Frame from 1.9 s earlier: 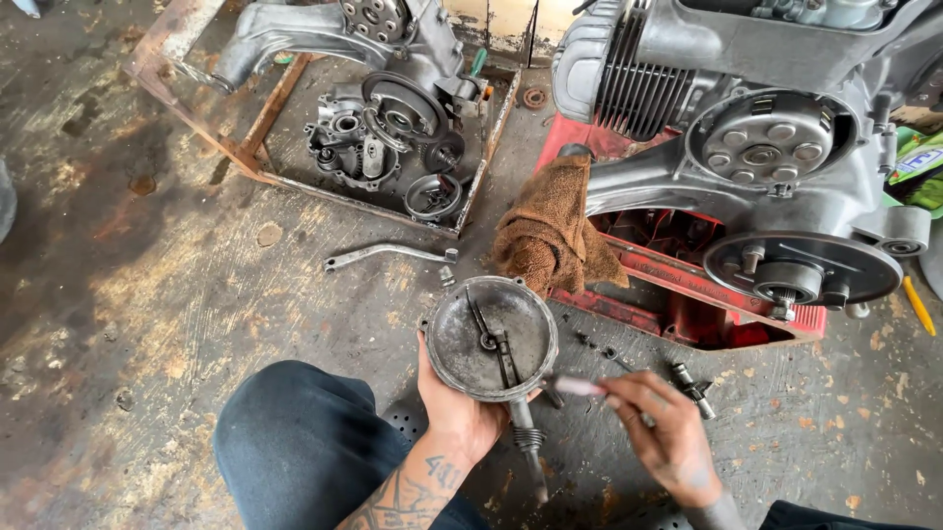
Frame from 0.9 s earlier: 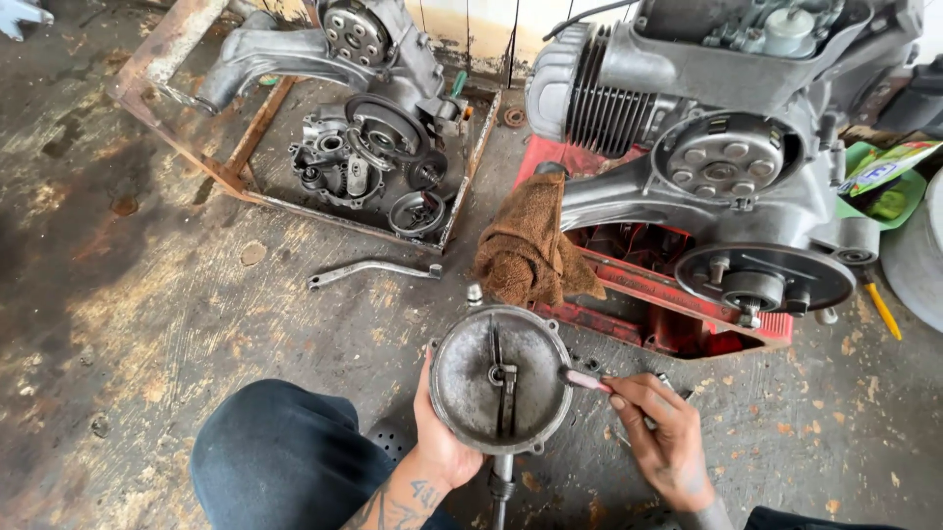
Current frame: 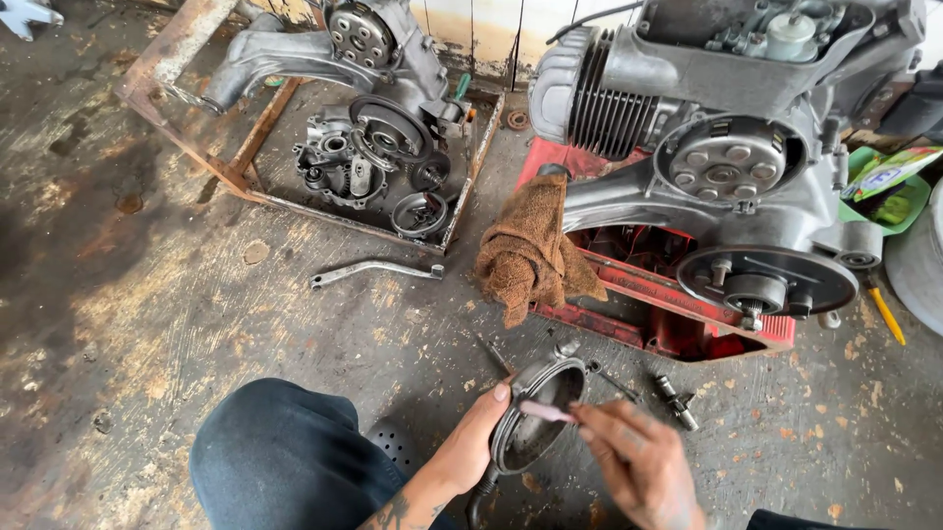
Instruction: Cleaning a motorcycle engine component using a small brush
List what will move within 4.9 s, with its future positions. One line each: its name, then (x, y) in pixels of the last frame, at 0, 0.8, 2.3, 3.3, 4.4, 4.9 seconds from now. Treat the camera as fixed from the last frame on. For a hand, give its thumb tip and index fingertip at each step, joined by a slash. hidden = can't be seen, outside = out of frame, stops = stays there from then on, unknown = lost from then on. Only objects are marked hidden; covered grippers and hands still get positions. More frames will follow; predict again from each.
round metal clutch cover: (536, 414) (529, 410) (512, 393) (526, 400) (481, 365) (489, 372)
pink toothbrush: (564, 417) (555, 423) (606, 376) (557, 398) (568, 416) (578, 416)
left hand: (502, 385)/(552, 384) (503, 378)/(545, 387) (449, 362)/(516, 358) (494, 370)/(535, 368) (411, 348)/(478, 336) (421, 347)/(489, 339)
right hand: (592, 430)/(579, 404) (581, 432)/(570, 409) (618, 398)/(610, 372) (575, 417)/(566, 394) (583, 428)/(571, 412) (589, 423)/(581, 410)

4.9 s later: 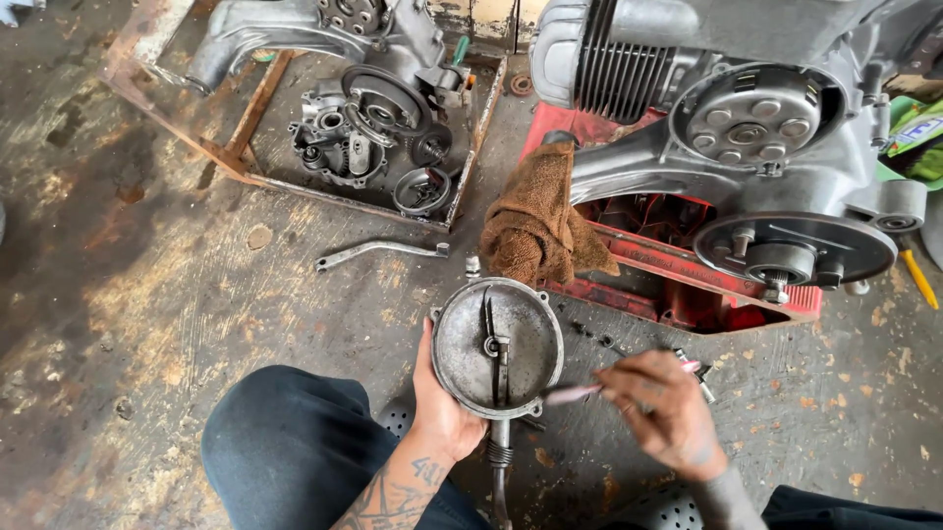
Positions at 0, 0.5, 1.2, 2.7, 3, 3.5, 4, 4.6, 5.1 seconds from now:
round metal clutch cover: (497, 347) (487, 341) (518, 371) (565, 424) (561, 430) (522, 384) (491, 341) (506, 342) (513, 345)
pink toothbrush: (589, 390) (578, 392) (584, 358) (643, 372) (636, 384) (639, 376) (578, 419) (612, 395) (587, 406)
left hand: (426, 323)/(497, 313) (413, 324)/(480, 308) (448, 372)/(507, 335) (525, 378)/(571, 391) (528, 381)/(573, 396) (448, 355)/(513, 344) (407, 327)/(500, 305) (435, 326)/(521, 314) (451, 331)/(526, 321)
right hand: (601, 397)/(592, 384) (589, 396)/(581, 377) (585, 381)/(575, 364) (651, 381)/(647, 362) (644, 388)/(641, 371) (646, 389)/(647, 372) (601, 425)/(590, 401) (624, 408)/(619, 389) (600, 416)/(591, 399)

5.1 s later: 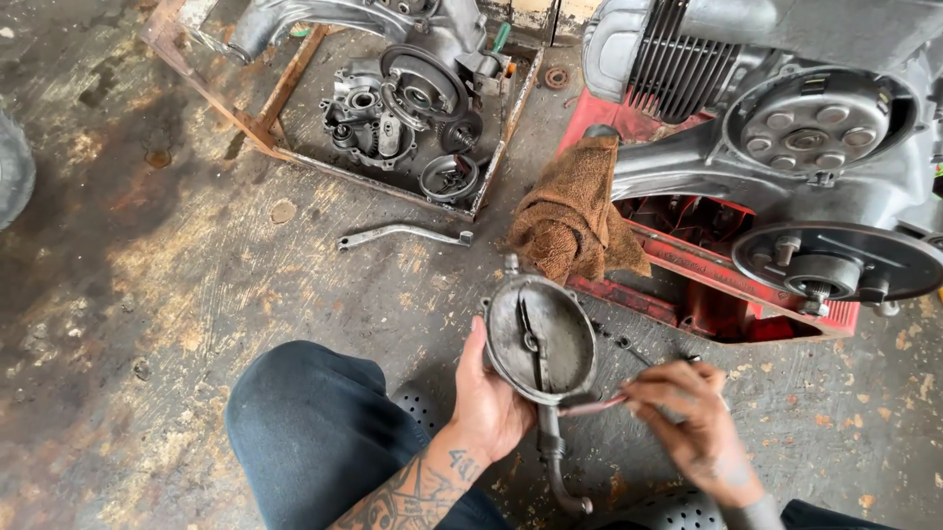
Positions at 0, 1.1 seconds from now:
pink toothbrush: (609, 403) (570, 409)
right hand: (621, 415)/(613, 397) (593, 413)/(585, 396)

